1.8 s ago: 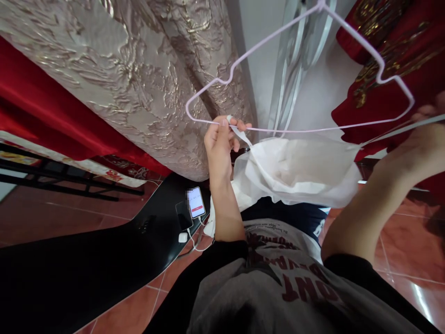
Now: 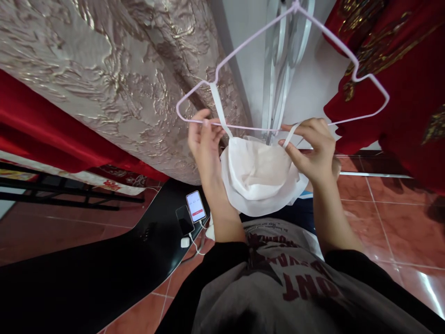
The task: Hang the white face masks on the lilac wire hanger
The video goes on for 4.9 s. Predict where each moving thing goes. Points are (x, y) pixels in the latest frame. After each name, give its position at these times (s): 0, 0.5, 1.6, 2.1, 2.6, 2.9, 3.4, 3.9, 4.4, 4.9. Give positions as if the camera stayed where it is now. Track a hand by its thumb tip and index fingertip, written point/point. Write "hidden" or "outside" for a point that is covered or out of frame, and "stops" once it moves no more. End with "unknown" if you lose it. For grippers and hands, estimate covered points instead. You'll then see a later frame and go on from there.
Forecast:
lilac wire hanger: (288, 74) (290, 73) (291, 76) (279, 74) (274, 73) (280, 75) (294, 73) (286, 75) (293, 76) (290, 73)
white mask-like fabric piece with straps: (263, 174) (289, 170) (272, 172) (257, 170) (268, 176) (270, 171) (280, 178) (250, 174) (264, 176) (267, 173)
left hand: (205, 111)/(206, 114) (208, 110)/(217, 125) (174, 103)/(194, 99) (200, 116)/(214, 121) (211, 112)/(224, 124) (216, 114)/(224, 122) (224, 114)/(232, 126) (169, 132)/(178, 138) (198, 74)/(212, 96) (217, 114)/(225, 124)
right hand: (278, 143)/(278, 130) (386, 95)/(395, 77) (274, 146)/(269, 128) (268, 153)/(263, 129) (328, 121)/(329, 115) (346, 73)/(356, 50) (300, 137)/(304, 115) (291, 141)/(291, 129) (291, 142)/(293, 130) (290, 144)/(295, 126)

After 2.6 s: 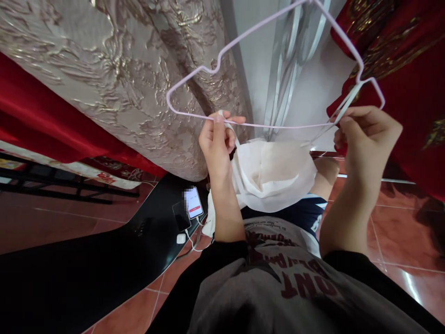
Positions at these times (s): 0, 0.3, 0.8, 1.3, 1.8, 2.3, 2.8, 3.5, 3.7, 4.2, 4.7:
lilac wire hanger: (286, 69) (292, 71) (306, 70) (297, 72) (304, 73) (302, 70) (305, 70) (310, 73) (313, 73) (315, 72) (294, 70)
white mask-like fabric piece with straps: (271, 174) (275, 169) (284, 177) (254, 171) (268, 174) (271, 171) (286, 168) (271, 168) (272, 173) (258, 166) (277, 170)
left hand: (218, 106)/(230, 119) (223, 108)/(230, 117) (231, 109)/(237, 122) (173, 124)/(182, 131) (207, 65)/(220, 89) (224, 108)/(230, 119) (224, 106)/(228, 121) (235, 126)/(241, 139) (220, 127)/(240, 139) (156, 123)/(172, 107) (216, 109)/(221, 124)
right hand: (334, 121)/(336, 116) (358, 73)/(369, 51) (307, 136)/(312, 114) (297, 140)/(297, 128) (297, 141)/(299, 129) (296, 143)/(302, 124) (361, 98)/(374, 87) (281, 143)/(277, 127) (281, 145)/(277, 130) (281, 145)/(277, 130) (336, 136)/(360, 109)

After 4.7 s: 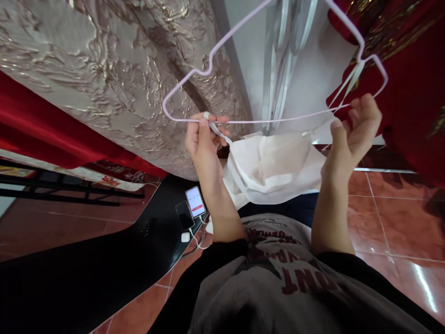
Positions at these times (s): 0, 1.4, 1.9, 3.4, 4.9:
lilac wire hanger: (284, 60) (278, 60) (294, 60) (291, 63) (287, 59)
white mask-like fabric piece with straps: (273, 167) (264, 167) (283, 169) (265, 171) (274, 169)
left hand: (205, 108)/(213, 123) (193, 108)/(207, 123) (203, 109)/(216, 125) (201, 109)/(213, 115) (207, 106)/(218, 118)

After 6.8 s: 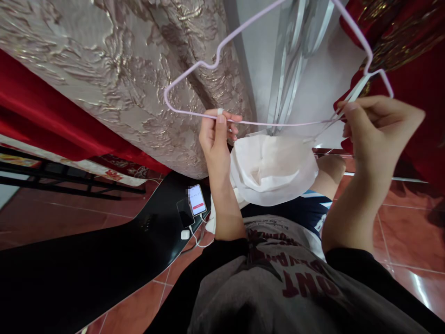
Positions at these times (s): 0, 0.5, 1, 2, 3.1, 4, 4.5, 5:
lilac wire hanger: (288, 60) (291, 64) (297, 62) (297, 61) (308, 62) (287, 68) (297, 61) (305, 64)
white mask-like fabric piece with straps: (273, 169) (291, 166) (259, 164) (270, 169) (267, 166) (273, 169) (276, 171) (294, 173)
left hand: (224, 109)/(230, 120) (224, 107)/(230, 120) (191, 127)/(189, 115) (213, 105)/(219, 107) unknown
right hand: (342, 101)/(331, 108) outside (286, 131)/(286, 127) (284, 137)/(284, 122) (284, 132)/(279, 124) (336, 135)/(369, 97) (348, 97)/(336, 105) (300, 105)/(304, 71)

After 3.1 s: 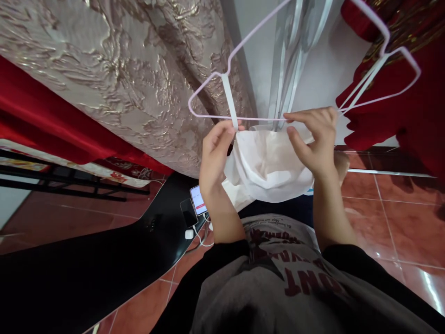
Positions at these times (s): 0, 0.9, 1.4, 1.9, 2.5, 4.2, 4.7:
lilac wire hanger: (307, 58) (285, 64) (295, 57) (304, 59) (299, 60) (297, 58) (306, 62)
white mask-like fabric piece with straps: (268, 165) (274, 168) (277, 170) (295, 171) (253, 166) (271, 168) (270, 168)
right hand: (285, 130)/(279, 122) (339, 131)/(373, 91) (350, 91)/(337, 100) (301, 102)/(303, 66) (289, 139)/(295, 111) unknown

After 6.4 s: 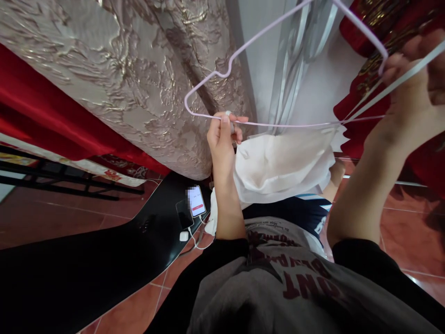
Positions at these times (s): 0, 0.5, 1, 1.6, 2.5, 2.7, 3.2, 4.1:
lilac wire hanger: (302, 67) (308, 68) (298, 68) (308, 68) (308, 68) (313, 66) (311, 68) (309, 71)
white mask-like fabric piece with straps: (281, 167) (292, 172) (274, 175) (261, 172) (275, 172) (293, 166) (275, 173) (274, 168)
left hand: (225, 106)/(233, 122) (220, 106)/(230, 122) (228, 111)/(235, 123) (216, 106)/(203, 82) (217, 106)/(226, 112) (214, 105)/(222, 112) (216, 104)/(224, 115) (193, 88)/(195, 71)
right hand: outside/(418, 39) outside/(437, 89) (292, 132)/(295, 130) (293, 139)/(295, 132) (344, 129)/(356, 117) (423, 114)/(431, 100) (407, 81)/(411, 54) (282, 140)/(278, 126)

